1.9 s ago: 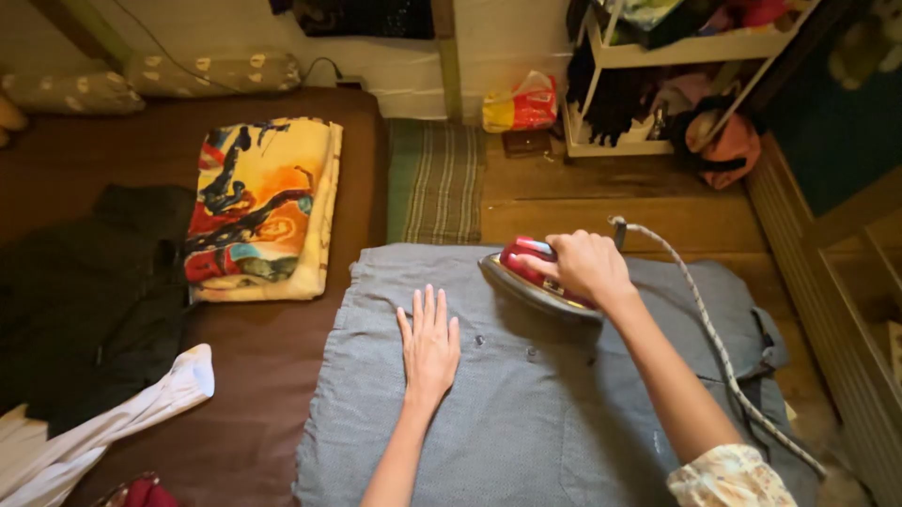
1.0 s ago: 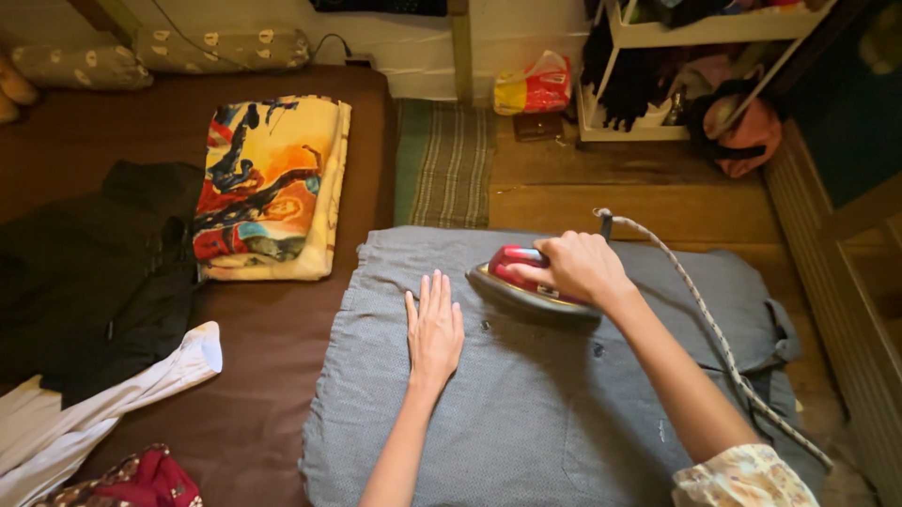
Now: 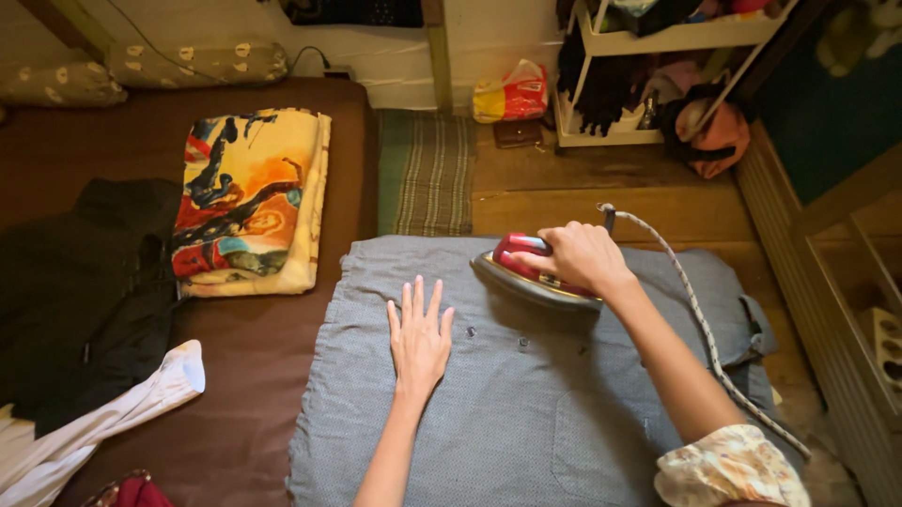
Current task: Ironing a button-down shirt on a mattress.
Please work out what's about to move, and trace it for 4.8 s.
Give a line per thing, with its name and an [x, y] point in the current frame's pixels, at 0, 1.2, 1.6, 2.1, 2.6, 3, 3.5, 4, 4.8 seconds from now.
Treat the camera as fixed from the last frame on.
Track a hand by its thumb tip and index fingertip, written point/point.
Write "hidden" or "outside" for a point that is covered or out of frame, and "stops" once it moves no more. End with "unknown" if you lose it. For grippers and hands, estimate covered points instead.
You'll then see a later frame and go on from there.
red and grey clothes iron: [538, 275] [643, 275] [664, 295] [658, 301] [623, 277] [599, 287] [581, 307] [557, 289] [502, 296]
left hand: [451, 310]/[436, 281] [451, 310]/[437, 279] [452, 310]/[437, 279] [451, 312]/[436, 280] [450, 309]/[434, 280] [451, 310]/[435, 280] [444, 310]/[434, 281] [445, 311]/[422, 282] [429, 315]/[400, 280]
right hand: [512, 261]/[553, 258] [624, 256]/[661, 256] [652, 284]/[682, 264] [645, 291]/[669, 278] [601, 263]/[633, 260] [579, 271]/[619, 268] [564, 307]/[595, 284] [537, 284]/[568, 268] [478, 281]/[519, 273]

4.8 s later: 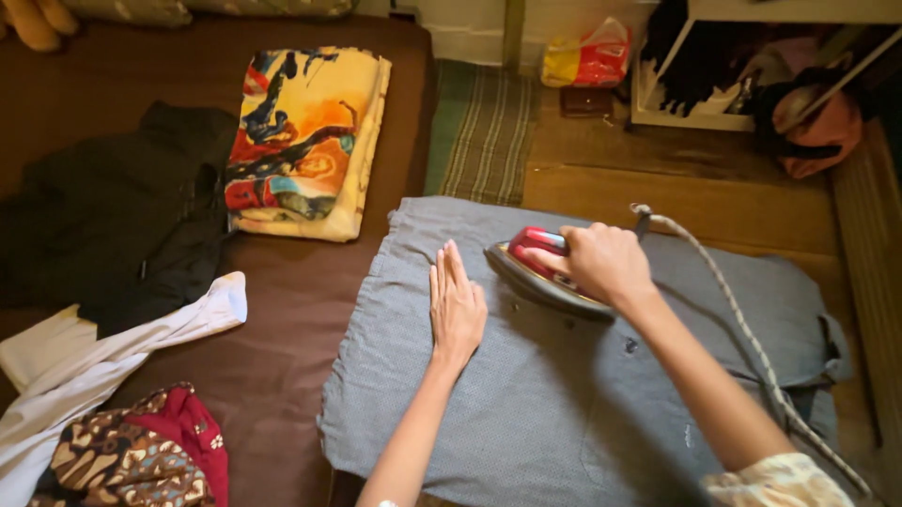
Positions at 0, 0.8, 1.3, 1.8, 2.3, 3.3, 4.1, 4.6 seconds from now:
red and grey clothes iron: [552, 273] [535, 253] [603, 262] [641, 289] [661, 286] [747, 281] [757, 308] [722, 295]
left hand: [471, 282]/[447, 244] [470, 284]/[458, 262] [481, 278]/[468, 249] [483, 278]/[471, 249] [480, 277]/[473, 247] [482, 276]/[479, 247] [483, 276]/[479, 246] [555, 262]/[550, 235]
right hand: [530, 254]/[572, 251] [506, 228]/[552, 235] [576, 247]/[622, 246] [620, 276]/[670, 270] [638, 273]/[679, 265] [733, 258]/[777, 264] [744, 299]/[787, 276] [705, 285]/[739, 278]

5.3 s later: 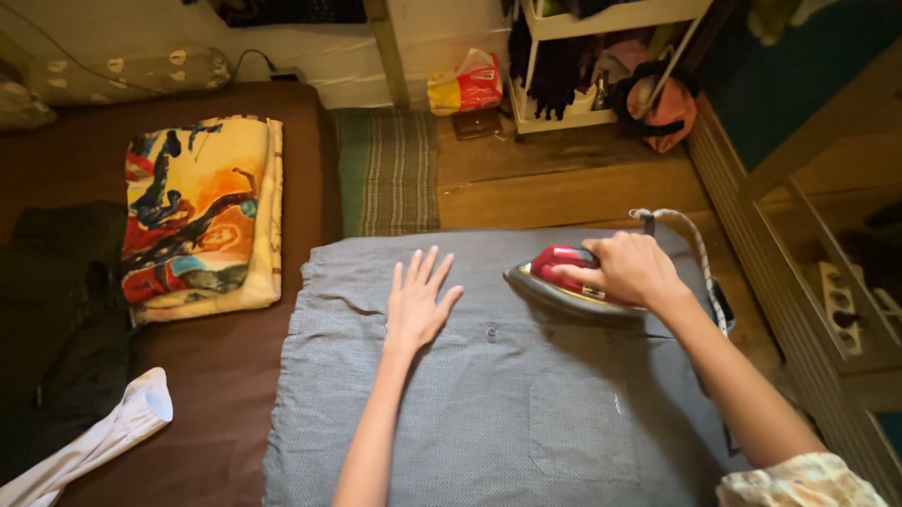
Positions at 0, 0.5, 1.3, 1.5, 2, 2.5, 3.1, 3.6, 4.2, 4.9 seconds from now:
red and grey clothes iron: [578, 283] [561, 271] [560, 282] [550, 261] [593, 278] [617, 294] [626, 286] [622, 283] [617, 281] [599, 278]
left hand: [466, 291]/[452, 254] [442, 287]/[435, 259] [444, 285]/[434, 257] stops
right hand: [558, 273]/[594, 256] [540, 257]/[578, 251] [549, 284]/[581, 254] [531, 247]/[571, 235] [584, 268]/[618, 251] [607, 288]/[645, 274] [618, 278]/[652, 262] [611, 278]/[637, 257] [605, 273]/[628, 259] [589, 275]/[617, 249]

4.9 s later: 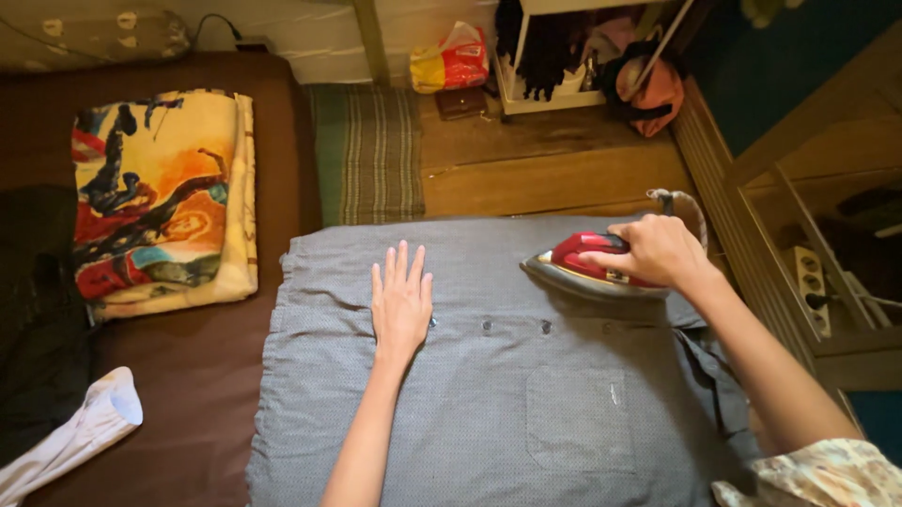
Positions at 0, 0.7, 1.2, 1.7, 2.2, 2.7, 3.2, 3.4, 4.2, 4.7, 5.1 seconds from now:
red and grey clothes iron: [596, 266] [561, 251] [531, 260] [506, 269] [500, 262] [521, 252] [562, 259] [576, 274] [602, 243] [614, 251] [625, 263]
left hand: [429, 276]/[418, 246] [429, 275]/[418, 246] [427, 275]/[409, 246] [415, 274]/[400, 244] [402, 286]/[393, 238] [410, 281]/[403, 248] stops
right hand: [587, 264]/[615, 236] [538, 235]/[574, 221] [508, 252]/[546, 235] [480, 270]/[525, 250] [474, 258]/[518, 243] [498, 250]/[533, 234] [541, 253]/[572, 235] [561, 271]/[597, 245] [582, 226]/[622, 218] [594, 232]/[633, 225] [609, 245]/[648, 237]

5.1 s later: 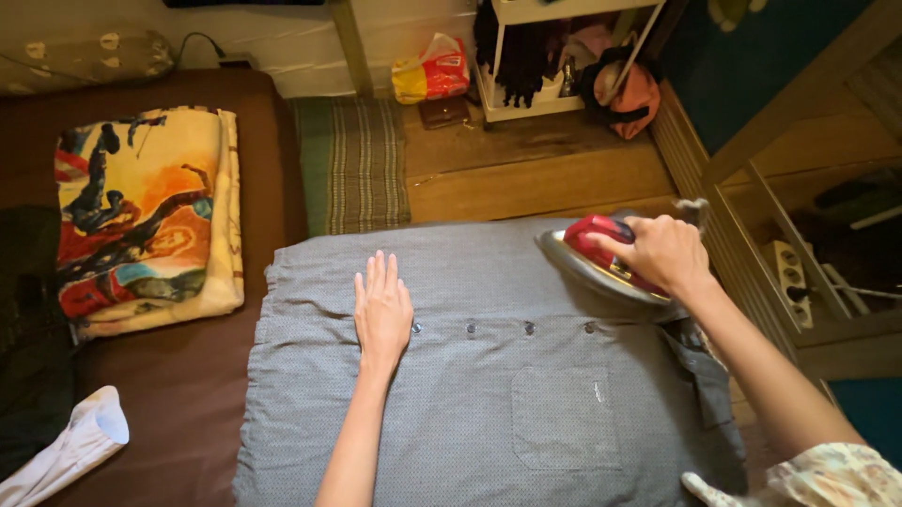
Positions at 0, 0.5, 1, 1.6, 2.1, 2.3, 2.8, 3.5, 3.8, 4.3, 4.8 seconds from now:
red and grey clothes iron: [607, 261] [618, 266] [617, 256] [594, 252] [567, 247] [557, 265] [541, 254] [517, 275] [497, 258] [471, 265] [458, 275]
left hand: [400, 284]/[389, 255] [399, 281]/[388, 254] [401, 281]/[388, 254] [400, 281]/[388, 254] [401, 280]/[387, 253] [402, 280]/[387, 254] [401, 278]/[387, 253] [384, 286]/[379, 263] [380, 290]/[376, 261] [370, 298]/[370, 259] [340, 286]/[326, 261]
right hand: [591, 244]/[629, 235] [606, 257]/[647, 246] [602, 247]/[638, 237] [577, 243]/[617, 238] [547, 232]/[583, 218] [539, 260]/[570, 232] [520, 245]/[554, 232] [501, 270]/[537, 248] [472, 245]/[515, 232] [445, 253]/[482, 236] [431, 267]/[478, 249]

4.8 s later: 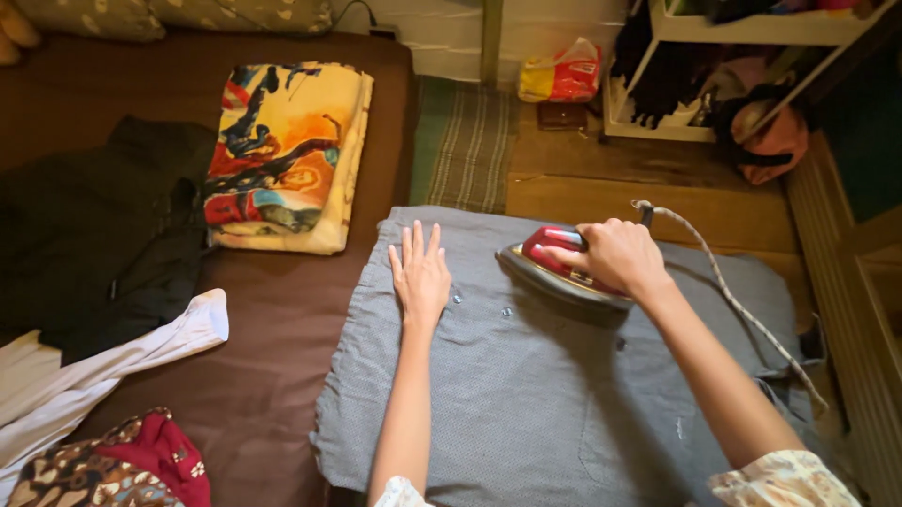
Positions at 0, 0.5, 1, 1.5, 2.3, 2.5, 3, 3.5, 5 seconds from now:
red and grey clothes iron: [565, 270] [530, 275] [500, 257] [498, 258] [484, 267] [477, 258] [467, 258] [479, 256] [512, 265]
left hand: [442, 253]/[435, 226] [435, 251]/[426, 224] [406, 250]/[397, 234] [390, 245]/[371, 243] [378, 246]/[373, 253] [375, 248]/[370, 258] [375, 248]/[369, 258] [412, 249]/[390, 227] [421, 289]/[399, 261]
right hand: [544, 255]/[590, 251] [505, 257]/[547, 255] [473, 238]/[519, 234] [470, 241]/[516, 235] [458, 255]/[506, 250] [451, 234]/[500, 238] [439, 242]/[486, 235] [452, 237]/[504, 240] [486, 250]/[533, 245]

